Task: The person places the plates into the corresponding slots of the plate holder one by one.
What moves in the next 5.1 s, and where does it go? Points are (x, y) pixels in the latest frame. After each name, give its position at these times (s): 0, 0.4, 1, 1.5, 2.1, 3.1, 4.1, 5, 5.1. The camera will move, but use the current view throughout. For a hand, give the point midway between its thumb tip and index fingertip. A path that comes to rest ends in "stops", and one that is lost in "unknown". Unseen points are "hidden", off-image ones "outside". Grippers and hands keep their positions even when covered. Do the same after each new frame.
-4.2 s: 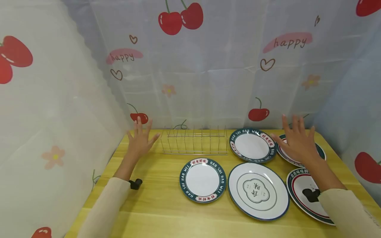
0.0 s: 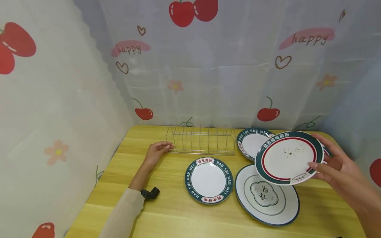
green-rimmed plate with red ring and specks: (289, 158) (266, 150) (233, 134) (214, 132) (194, 126) (182, 126) (180, 131) stops
right hand: (312, 149) (287, 139) (248, 121) (228, 120) (205, 115) (184, 114) (180, 122) (200, 136) (206, 137)

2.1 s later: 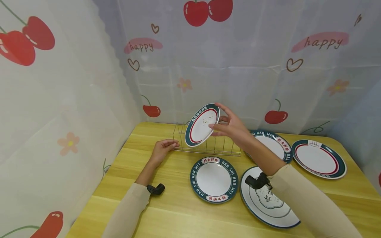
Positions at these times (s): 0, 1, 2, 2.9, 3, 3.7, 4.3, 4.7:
green-rimmed plate with red ring and specks: (202, 125) (189, 125) (187, 130) stops
right hand: (214, 114) (193, 113) (188, 121) (208, 135) (215, 136) (261, 136) (300, 128) (329, 128)

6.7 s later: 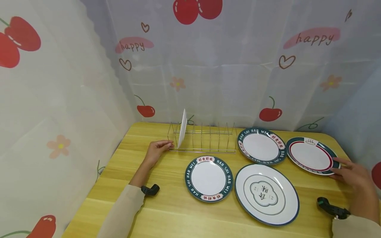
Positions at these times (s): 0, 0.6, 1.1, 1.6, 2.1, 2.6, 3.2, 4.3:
green-rimmed plate with red ring: (313, 156) (316, 154) (325, 141) (323, 130) (316, 123) (295, 122) (270, 124) (237, 130)
right hand: (338, 163) (340, 152) (351, 139) (353, 128) (347, 121) (324, 118) (297, 118) (257, 120)

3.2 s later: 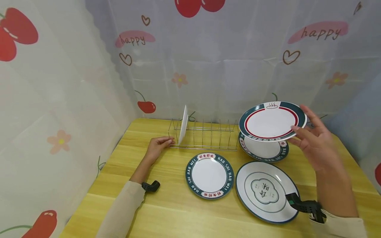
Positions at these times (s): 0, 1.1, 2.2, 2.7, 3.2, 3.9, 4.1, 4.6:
green-rimmed plate with red ring: (273, 122) (239, 127) (199, 122) (193, 124) stops
right hand: (300, 116) (260, 117) (204, 108) (196, 111) (192, 114) (213, 118) (229, 124) (261, 138)

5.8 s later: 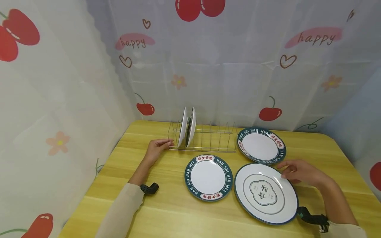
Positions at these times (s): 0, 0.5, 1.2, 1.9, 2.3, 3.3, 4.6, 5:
large white plate with blue edge: (266, 193) (265, 193) (271, 190) (273, 183) (270, 171) (248, 147) (212, 122) (205, 122)
right hand: (280, 172) (280, 176) (285, 165) (288, 157) (291, 149) (278, 134) (224, 106) (212, 106)

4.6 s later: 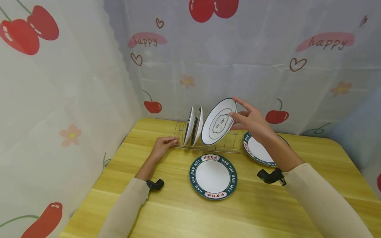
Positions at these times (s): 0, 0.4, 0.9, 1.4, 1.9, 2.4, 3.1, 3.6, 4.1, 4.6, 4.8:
large white plate with blue edge: (220, 122) (212, 121) (208, 120) (205, 124) stops
right hand: (233, 106) (220, 106) (211, 104) (207, 110) (206, 109) (210, 111) (243, 129) (271, 128) (288, 131) (304, 140) (301, 143)

